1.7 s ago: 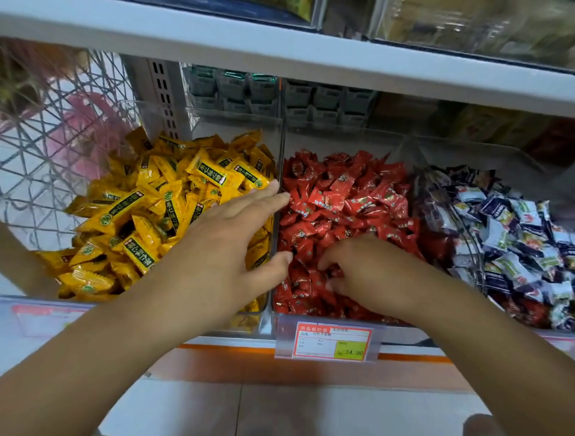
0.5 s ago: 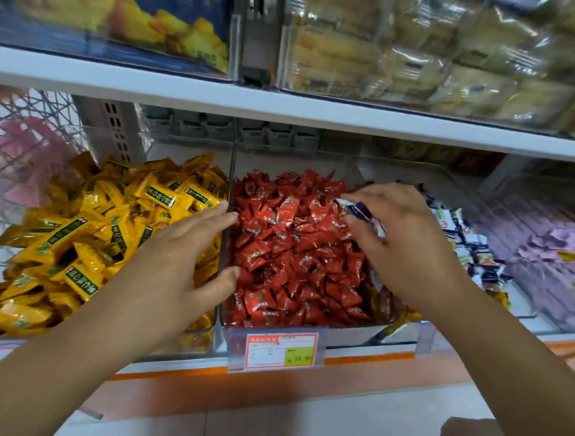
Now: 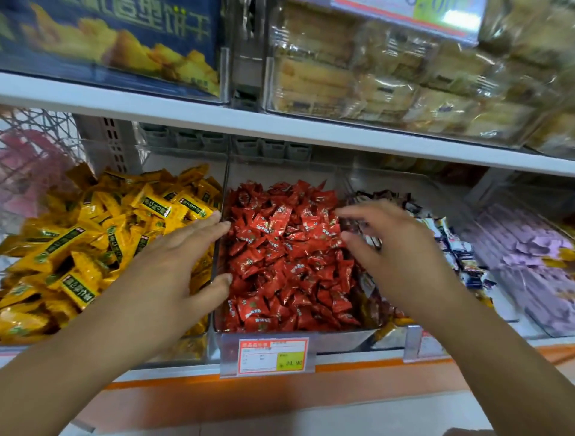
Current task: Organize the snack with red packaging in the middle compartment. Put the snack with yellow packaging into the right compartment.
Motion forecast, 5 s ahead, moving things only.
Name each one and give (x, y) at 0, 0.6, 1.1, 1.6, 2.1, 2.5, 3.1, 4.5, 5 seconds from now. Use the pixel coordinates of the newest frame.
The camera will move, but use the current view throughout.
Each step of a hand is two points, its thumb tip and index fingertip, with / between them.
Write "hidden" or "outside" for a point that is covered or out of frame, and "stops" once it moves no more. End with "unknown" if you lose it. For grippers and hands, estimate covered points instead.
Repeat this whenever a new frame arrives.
red wrapped candy: hidden hidden hidden (420, 316) (430, 301) (439, 288) (326, 270) stops
yellow snack packet: hidden hidden (414, 322) (414, 322) (414, 322) (414, 322) (414, 322) (409, 322) (436, 267)
left hand: (234, 284)/(237, 215) (235, 283)/(240, 216) (238, 280)/(236, 220) (397, 318)/(385, 258) (397, 314)/(402, 239) (386, 335)/(384, 277) (388, 350)/(400, 311) (373, 324)/(383, 314) (456, 313)/(437, 235)
right hand: (343, 233)/(336, 206) (258, 218)/(270, 190) (241, 276)/(247, 243) (440, 286)/(430, 292) (389, 305)/(387, 311) (426, 263)/(424, 283) (425, 305)/(415, 294) (413, 319)/(400, 314) (444, 272)/(455, 250)

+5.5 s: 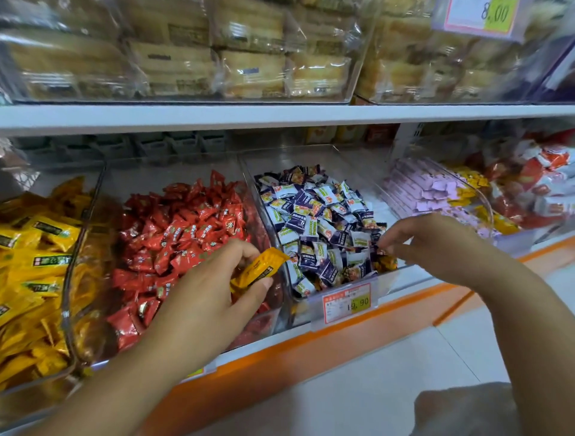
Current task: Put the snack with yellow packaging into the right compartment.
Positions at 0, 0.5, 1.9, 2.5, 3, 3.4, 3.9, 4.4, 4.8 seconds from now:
yellow snack packet: (259, 269) (252, 270) (257, 257) (223, 260) (224, 271) (232, 277) (230, 277) (232, 268) (221, 261)
yellow snack packet: (386, 263) hidden (300, 249) (250, 244) (249, 254) (254, 258) (246, 255) (246, 253) hidden
left hand: (272, 282)/(265, 273) (266, 282)/(256, 271) (312, 296)/(290, 234) (262, 268)/(260, 240) (262, 274)/(265, 258) (266, 278)/(264, 265) (264, 274)/(254, 266) (264, 259)/(254, 268) (249, 255)/(247, 265)
right hand: (385, 250)/(379, 251) (376, 256)/(366, 215) (303, 246)/(309, 219) (275, 216)/(266, 188) (281, 200)/(273, 167) (389, 250)/(375, 251) (363, 258)/(347, 233) (366, 234)/(351, 215) (375, 239)/(362, 236)

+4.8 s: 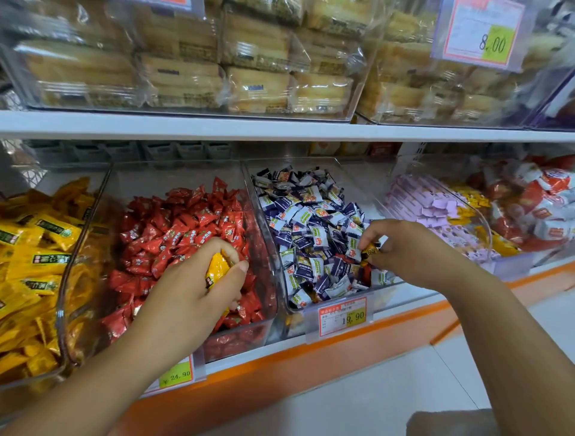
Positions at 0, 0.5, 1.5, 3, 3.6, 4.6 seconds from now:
yellow snack packet: (217, 269) (222, 265) (212, 278) (149, 259) hidden hidden
yellow snack packet: (370, 251) (279, 257) (239, 263) (173, 238) hidden hidden
yellow snack packet: hidden hidden (350, 265) (214, 242) hidden hidden
left hand: (245, 264)/(242, 274) (260, 260)/(260, 239) (247, 284)/(251, 254) (185, 262)/(179, 221) outside (237, 276)/(243, 224)
right hand: (372, 254)/(359, 250) (291, 240)/(279, 220) (361, 260)/(345, 236) (212, 250)/(216, 238) outside (336, 217)/(323, 198)

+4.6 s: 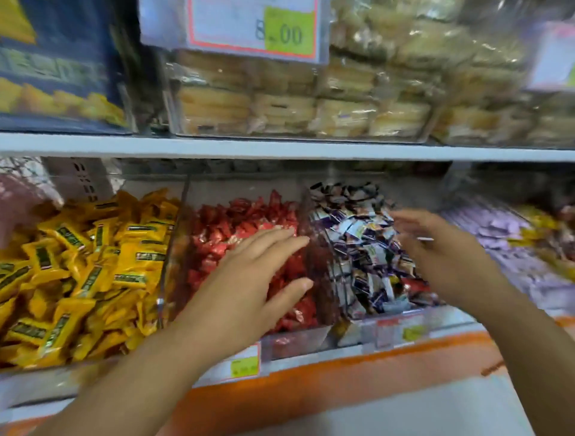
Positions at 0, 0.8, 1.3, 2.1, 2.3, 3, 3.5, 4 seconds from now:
yellow snack packet: hidden hidden (409, 238) (309, 263) (303, 276) (306, 296) stops
red wrapped candy: (416, 287) (416, 287) (416, 287) (406, 279) (418, 257) hidden hidden hidden
left hand: (311, 281)/(311, 234) (353, 289)/(351, 243) (350, 278)/(340, 227) (319, 273)/(316, 264) (319, 281)/(317, 282) (322, 307)/(323, 297) (328, 306)/(325, 294) (322, 311)/(323, 298)
right hand: (397, 232)/(383, 213) (389, 280)/(403, 280) (418, 219)/(421, 223) (399, 281)/(399, 277) (410, 258)/(411, 258) (350, 258)/(346, 240) (360, 266)/(351, 262) (344, 288)/(331, 277)

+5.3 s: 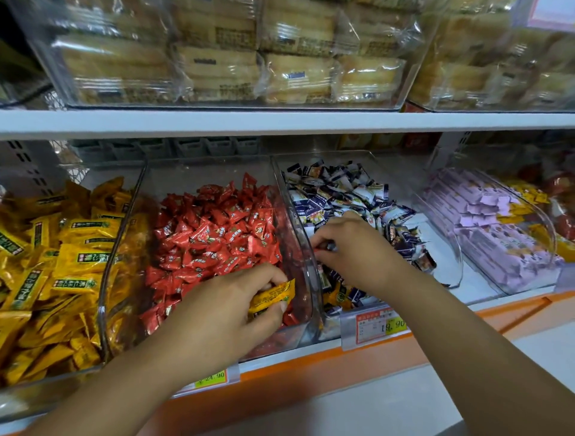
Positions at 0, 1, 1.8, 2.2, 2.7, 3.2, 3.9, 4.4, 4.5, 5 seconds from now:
yellow snack packet: (272, 296) (270, 293) (264, 282) (265, 274) (252, 268) (250, 266) (252, 267) (249, 265) (252, 271) (251, 272)
yellow snack packet: (337, 295) (340, 294) (336, 251) (306, 263) (270, 271) (261, 277) (263, 280) (255, 284) hidden hidden
yellow snack packet: hidden hidden hidden hidden hidden (349, 285) (352, 257) (296, 267) (276, 281) (269, 274)
left hand: (288, 310)/(292, 293) (284, 309)/(286, 296) (275, 294)/(281, 286) (313, 301)/(298, 264) (285, 284)/(288, 248) (272, 287)/(285, 255) (290, 281)/(283, 262) (299, 291)/(288, 248) (303, 299)/(290, 254) (288, 286)/(290, 246)
right hand: (311, 250)/(306, 245) (333, 298)/(321, 285) (337, 231)/(339, 237) (310, 235)/(313, 240) (360, 264)/(352, 266) (354, 294)/(328, 267) (347, 260)/(344, 248) (310, 277)/(296, 255) (298, 287)/(279, 263) (334, 294)/(318, 288)

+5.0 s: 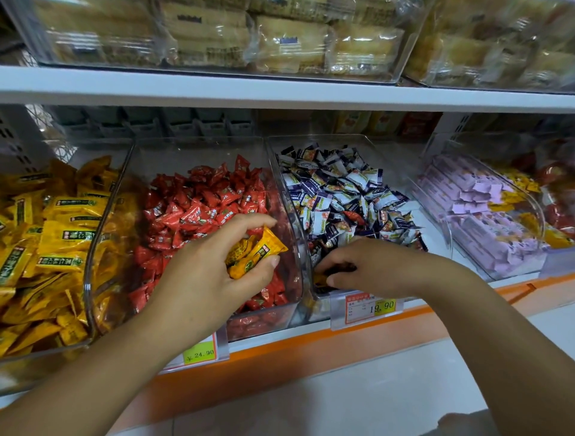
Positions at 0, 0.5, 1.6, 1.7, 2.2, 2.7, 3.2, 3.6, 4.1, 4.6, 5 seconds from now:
yellow snack packet: (240, 251) (241, 253) (245, 255) (239, 253) outside hidden hidden hidden hidden hidden hidden
yellow snack packet: (259, 253) (259, 257) (261, 260) (257, 259) (7, 240) hidden hidden hidden hidden hidden hidden
yellow snack packet: (322, 280) (331, 275) (340, 246) (341, 231) (42, 230) (4, 247) hidden hidden hidden hidden hidden
red wrapped candy: (355, 218) (355, 218) (355, 218) (355, 218) (355, 218) (355, 218) (355, 218) (355, 218) (355, 218) (296, 185) hidden
left hand: (277, 264)/(281, 225) (278, 271)/(281, 233) (281, 273)/(284, 237) (276, 271)/(279, 235) (45, 244)/(26, 209) outside/(12, 218) outside (239, 258)/(242, 195) (313, 287)/(300, 203) (304, 283)/(296, 258) (312, 299)/(297, 271)
right hand: (325, 276)/(309, 270) (319, 290)/(306, 271) (341, 234)/(324, 229) (348, 219)/(334, 213) (140, 219)/(108, 202) (39, 245)/(17, 208) (71, 230)/(40, 186) (338, 201)/(313, 192) (348, 230)/(345, 201) (313, 193)/(310, 151) (339, 274)/(326, 257)

